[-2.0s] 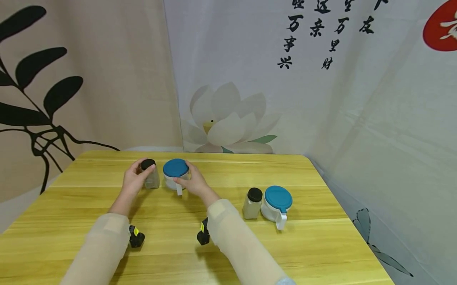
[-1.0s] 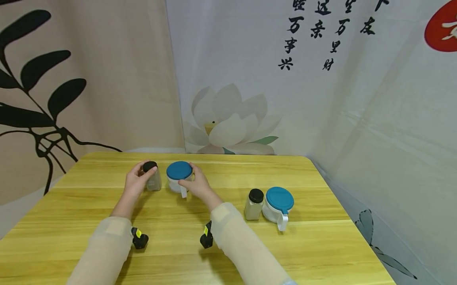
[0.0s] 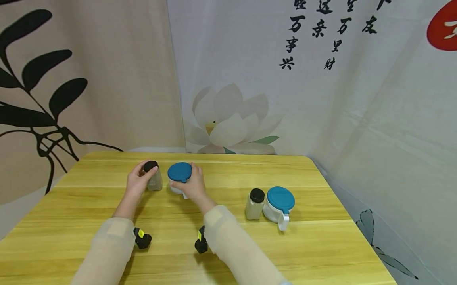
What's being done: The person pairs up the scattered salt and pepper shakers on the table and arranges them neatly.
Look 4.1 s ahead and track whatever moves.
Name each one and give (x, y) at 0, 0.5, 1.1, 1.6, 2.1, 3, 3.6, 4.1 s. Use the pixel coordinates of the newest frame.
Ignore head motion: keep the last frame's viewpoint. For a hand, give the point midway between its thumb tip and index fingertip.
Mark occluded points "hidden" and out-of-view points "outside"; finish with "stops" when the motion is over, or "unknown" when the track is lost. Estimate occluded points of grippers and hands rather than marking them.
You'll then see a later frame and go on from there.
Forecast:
white seasoning pot with blue lid: (181, 179) (180, 179) (181, 180) (182, 180) (183, 182) (185, 183) (187, 183) (190, 182)

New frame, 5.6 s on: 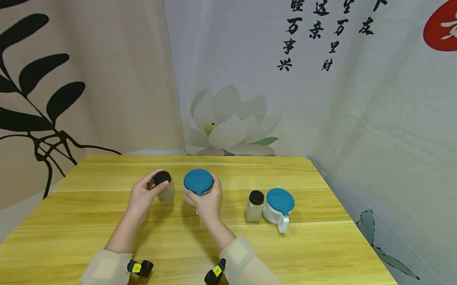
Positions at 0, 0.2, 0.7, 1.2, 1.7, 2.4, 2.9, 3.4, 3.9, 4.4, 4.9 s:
glass shaker with black cap: (164, 187) (165, 187) (169, 190) (170, 193) (171, 196) (172, 202) (174, 204) stops
white seasoning pot with blue lid: (199, 188) (200, 188) (201, 192) (203, 195) (203, 198) (207, 201) (207, 202) (206, 204) stops
left hand: (162, 175) (164, 176) (167, 179) (167, 182) (170, 186) (170, 190) (172, 191) stops

